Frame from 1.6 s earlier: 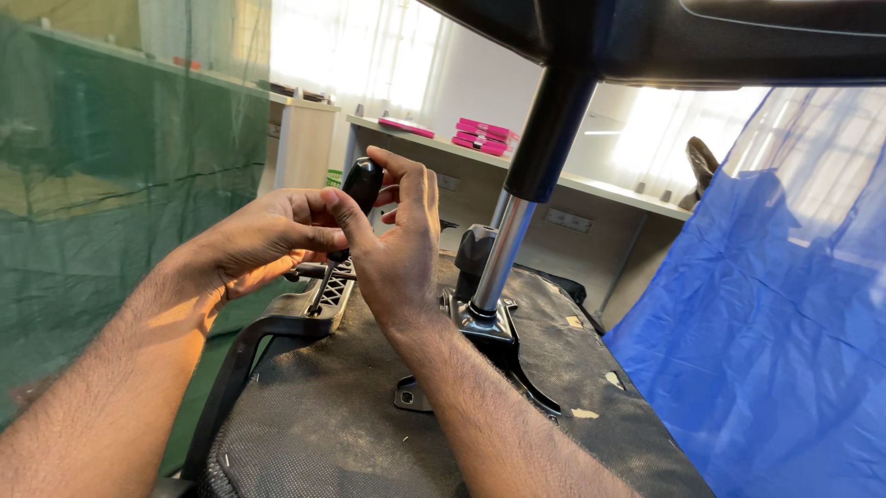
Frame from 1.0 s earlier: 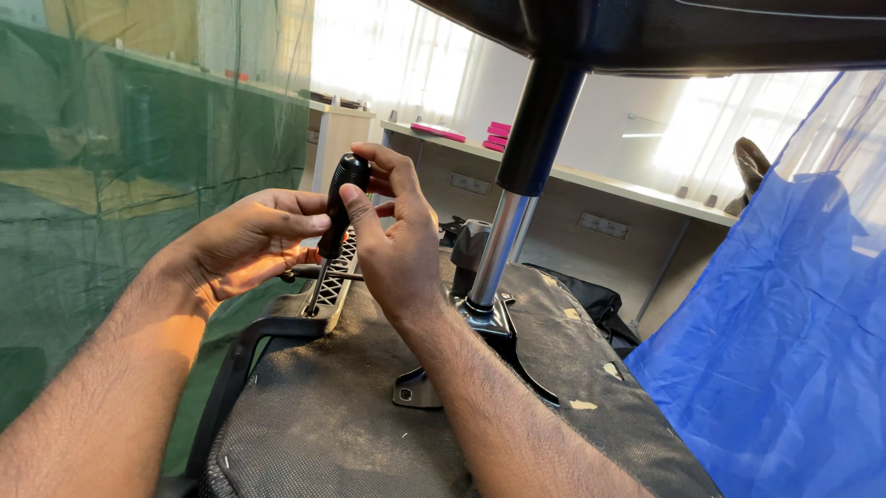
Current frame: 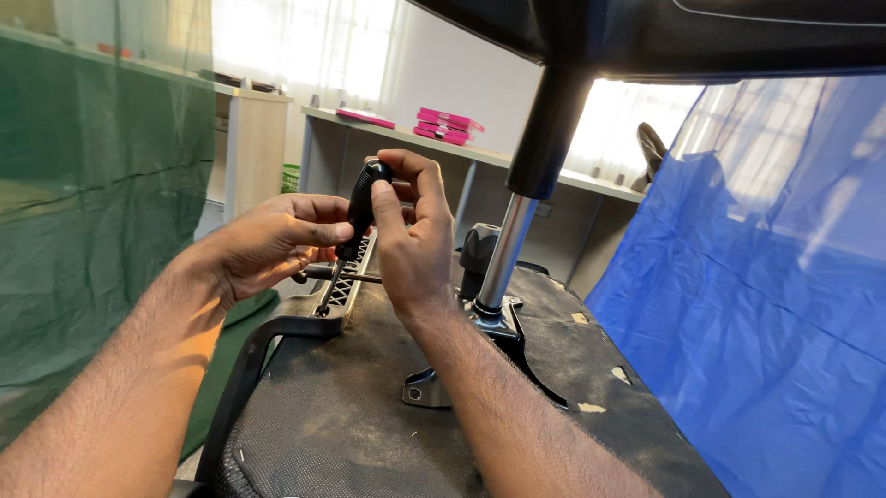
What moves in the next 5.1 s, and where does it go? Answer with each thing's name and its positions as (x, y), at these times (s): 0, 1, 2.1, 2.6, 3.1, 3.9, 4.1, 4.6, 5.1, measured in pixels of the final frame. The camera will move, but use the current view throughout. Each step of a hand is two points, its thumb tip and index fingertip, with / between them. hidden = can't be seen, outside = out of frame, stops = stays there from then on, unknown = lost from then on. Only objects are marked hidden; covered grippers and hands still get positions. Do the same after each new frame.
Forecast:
left hand: (352, 230)/(366, 227) (345, 235)/(359, 231) (350, 248)/(361, 229) (359, 249)/(372, 230) (350, 250)/(359, 232) (349, 250)/(361, 228) (354, 258)/(365, 233) (351, 237)/(368, 233) (356, 252)/(364, 233)
right hand: (380, 183)/(383, 160) (357, 187)/(367, 158) (362, 196)/(379, 147) (353, 198)/(378, 164) (339, 191)/(365, 159) (328, 194)/(363, 159) (324, 196)/(363, 161) (355, 196)/(366, 153) (344, 202)/(367, 159)

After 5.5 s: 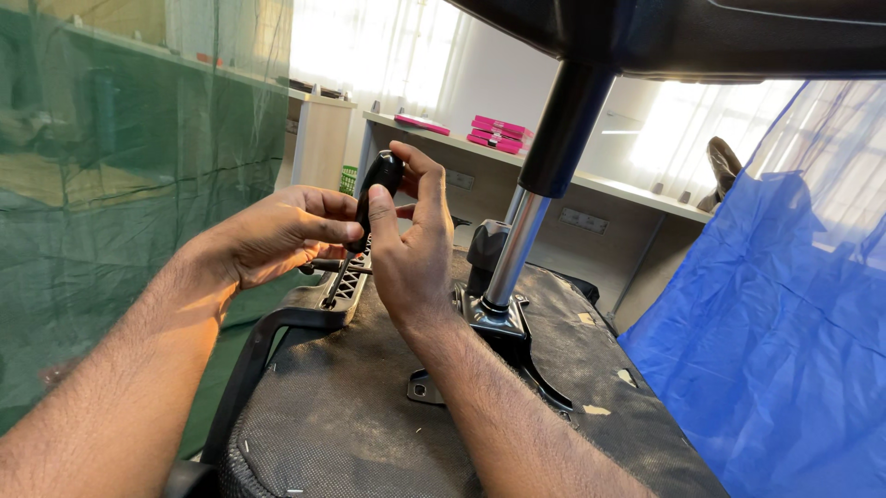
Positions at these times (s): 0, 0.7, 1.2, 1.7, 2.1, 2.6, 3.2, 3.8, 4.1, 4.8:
left hand: (359, 226)/(374, 223) (353, 217)/(380, 217) (364, 239)/(377, 225) (363, 234)/(379, 229) (369, 242)/(379, 228) (361, 236)/(373, 224) (360, 233)/(373, 230) (357, 221)/(378, 224) (359, 238)/(367, 230) (351, 241)/(365, 237)
right hand: (377, 189)/(395, 148) (372, 185)/(388, 152) (345, 189)/(379, 150) (378, 195)/(399, 149) (355, 193)/(390, 148) (374, 194)/(398, 151) (392, 193)/(408, 157) (376, 194)/(406, 156) (370, 193)/(388, 152) (347, 193)/(377, 157)

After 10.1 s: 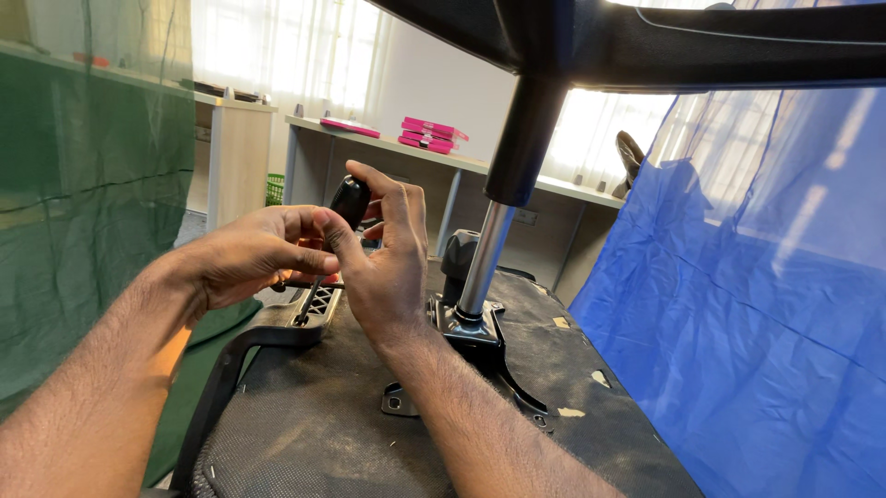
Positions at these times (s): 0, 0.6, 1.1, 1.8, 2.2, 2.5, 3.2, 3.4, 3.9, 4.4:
left hand: (337, 261)/(348, 245) (336, 254)/(343, 245) (326, 238)/(348, 243) (328, 239)/(356, 238) (329, 253)/(343, 240) (320, 235)/(350, 233) (336, 246)/(355, 234) (335, 235)/(357, 237) (336, 257)/(354, 241) (334, 253)/(350, 243)
right hand: (325, 211)/(353, 165) (330, 214)/(357, 171) (346, 210)/(351, 163) (353, 210)/(356, 171) (316, 213)/(351, 170) (329, 210)/(349, 173) (336, 211)/(359, 167) (351, 214)/(365, 161) (333, 210)/(350, 171) (322, 208)/(344, 166)

